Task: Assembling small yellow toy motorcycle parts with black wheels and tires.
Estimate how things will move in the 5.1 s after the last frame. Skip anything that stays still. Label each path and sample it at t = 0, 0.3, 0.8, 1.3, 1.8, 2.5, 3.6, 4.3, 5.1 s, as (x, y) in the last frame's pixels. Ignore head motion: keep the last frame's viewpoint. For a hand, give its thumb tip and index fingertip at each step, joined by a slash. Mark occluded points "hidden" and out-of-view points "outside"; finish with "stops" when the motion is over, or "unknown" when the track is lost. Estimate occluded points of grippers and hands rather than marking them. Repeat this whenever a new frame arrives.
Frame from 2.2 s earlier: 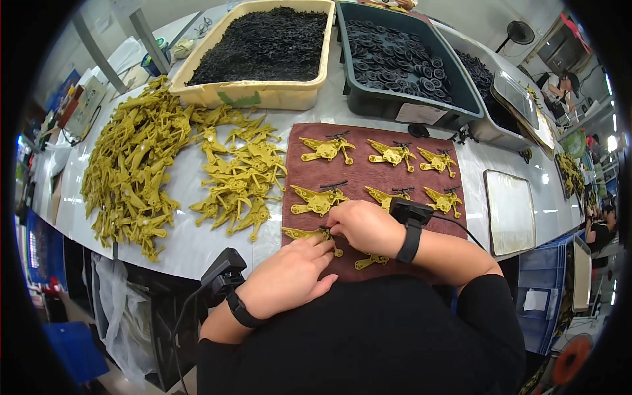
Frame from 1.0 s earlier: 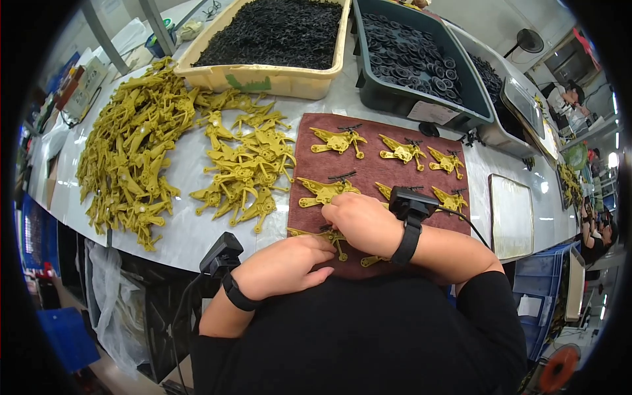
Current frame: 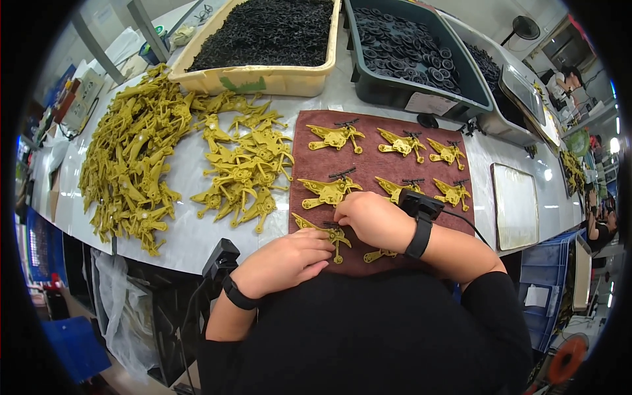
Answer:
black toy handlebar: hidden hidden (470, 129) (471, 130) (401, 217) (421, 210) (394, 224) (388, 226) hidden
left hand: (325, 265)/(334, 254) (322, 252)/(330, 235) (316, 256)/(326, 234) (368, 259)/(384, 248) (372, 251)/(383, 241) (385, 217)/(391, 197) (373, 263)/(391, 248) (373, 264)/(389, 250) (409, 246)/(418, 237)
right hand: (344, 224)/(344, 221) (370, 195)/(369, 193) (480, 140)/(475, 136) (473, 135)/(475, 131) (411, 221)/(410, 215) (429, 219)/(419, 210) (406, 226)/(405, 222) (407, 215)/(403, 213) (472, 148)/(474, 143)

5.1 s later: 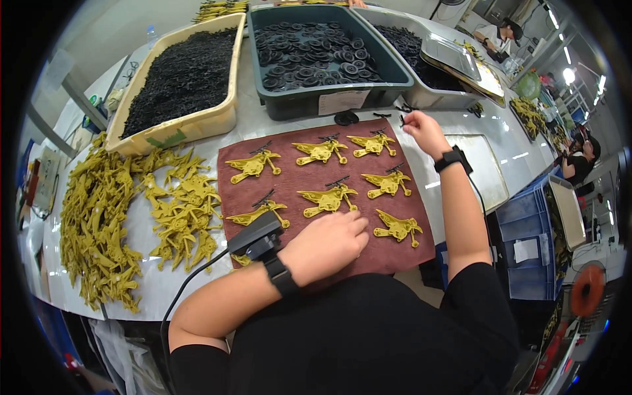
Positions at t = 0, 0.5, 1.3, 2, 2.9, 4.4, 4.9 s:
black toy handlebar: (403, 120) (410, 216) stops
black toy wheel: (344, 118) (344, 118) (344, 118) (344, 118) hidden (356, 159) (353, 152)
black toy wheel: (351, 118) (351, 118) (351, 118) (351, 118) (387, 125) (388, 154) (387, 154)
left hand: (352, 249)/(360, 237) (380, 255)/(395, 227) (381, 252)/(394, 228) (377, 238)/(382, 231) (337, 125)/(333, 122) (351, 169)/(356, 151) (351, 162)/(351, 145)
right hand: (405, 130)/(405, 124) (415, 219)/(415, 214) (412, 216)/(411, 215) (414, 210)/(412, 206) (384, 124)/(383, 120) (388, 152)/(388, 151) (387, 152)/(388, 150)

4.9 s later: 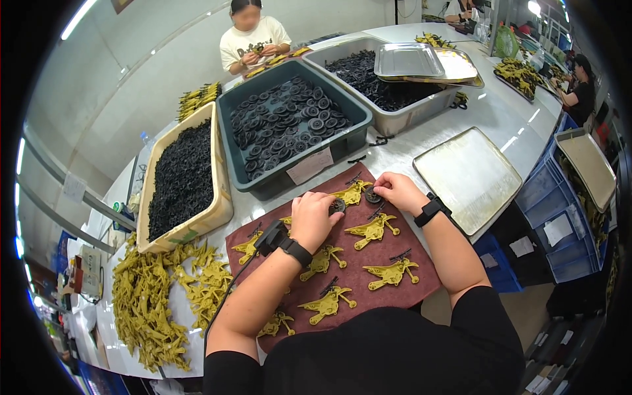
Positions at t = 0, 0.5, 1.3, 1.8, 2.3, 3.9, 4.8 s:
left hand: (338, 216)/(335, 200) (340, 219)/(337, 205) (299, 161)/(290, 132) (308, 165)/(303, 135) (312, 163)/(318, 139) (340, 144)/(318, 146) (335, 146)/(335, 133)
right hand: (375, 191)/(377, 188) (376, 192)/(378, 190) (383, 180)/(382, 179) (379, 184)/(381, 184) (380, 185)/(380, 185) (376, 190)/(376, 188) unknown

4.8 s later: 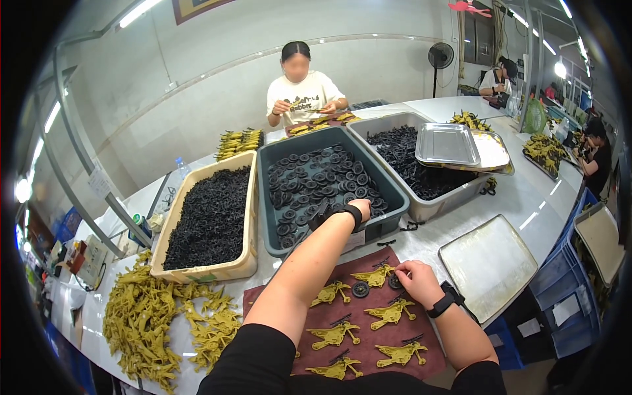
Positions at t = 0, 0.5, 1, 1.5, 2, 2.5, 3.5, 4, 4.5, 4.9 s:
stack of black toy wheels: hidden hidden hidden (327, 188) (315, 199) (306, 201) (305, 211) (313, 185) (304, 210) (287, 208)
left hand: (367, 222)/(369, 209) (356, 226)/(365, 220) (354, 224)/(363, 218) (338, 207)/(335, 193) (323, 222)/(320, 208) (315, 225)/(313, 212) (308, 209)/(306, 196) (319, 206)/(315, 192) (306, 220)/(304, 208) (280, 194)/(282, 194)

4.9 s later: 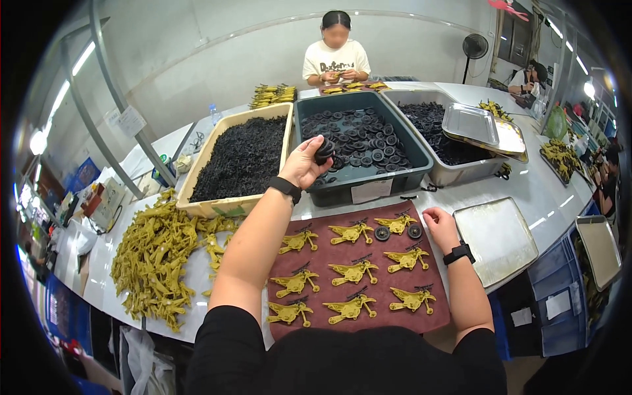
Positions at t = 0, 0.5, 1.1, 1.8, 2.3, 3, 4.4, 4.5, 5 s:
stack of black toy wheels: (324, 151) (311, 180) (308, 206) (315, 222) (317, 221) (307, 237) (291, 238) (289, 238) (268, 242)
black toy wheel: hidden (330, 192) (381, 232) (369, 237) (367, 242) stops
black toy wheel: hidden hidden hidden hidden hidden hidden (306, 233) (307, 234) (320, 243)
left hand: (320, 137)/(321, 139) (300, 166)/(306, 170) (299, 193)/(306, 190) (307, 208)/(315, 206) (308, 207)/(319, 207) (299, 221)/(310, 220) (281, 225)/(295, 225) (278, 226)/(292, 225) (259, 230)/(271, 230)
right hand: (424, 216)/(424, 215) (345, 199)/(347, 190) (384, 220)/(386, 218) (375, 238)/(381, 230) (364, 232)/(363, 222) (334, 234)/(329, 228) (312, 238)/(306, 229) (312, 237)/(308, 231) (324, 241)/(332, 241)

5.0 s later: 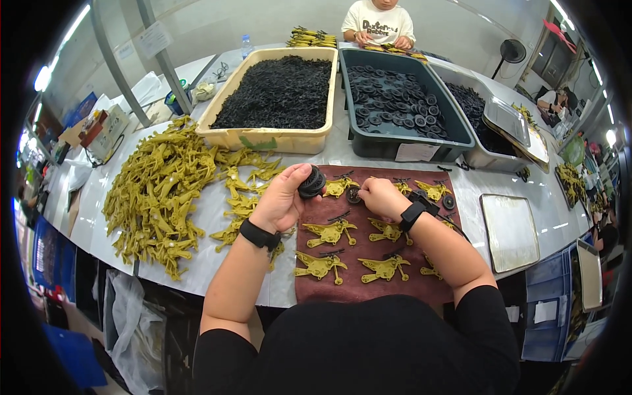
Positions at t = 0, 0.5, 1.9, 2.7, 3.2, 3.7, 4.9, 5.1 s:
stack of black toy wheels: (311, 182) (321, 182) (301, 187) (305, 201) (308, 205) (309, 206) (298, 217) (326, 226)
black toy wheel: hidden hidden (313, 180) (356, 233) (355, 239) (351, 231) stops
left hand: (304, 167)/(315, 169) (318, 165)/(327, 171) (294, 170)/(304, 172) (300, 185)/(309, 184) (305, 191)/(313, 190) (306, 192)/(314, 192) (294, 195)/(303, 197) (330, 201)/(337, 202)
right hand: (359, 193)/(366, 195) (347, 176)/(344, 166) (323, 174)/(323, 169) (361, 222)/(361, 222) (356, 229)/(360, 228) (354, 224)/(357, 220) (323, 216)/(320, 204) (342, 214)/(338, 199)

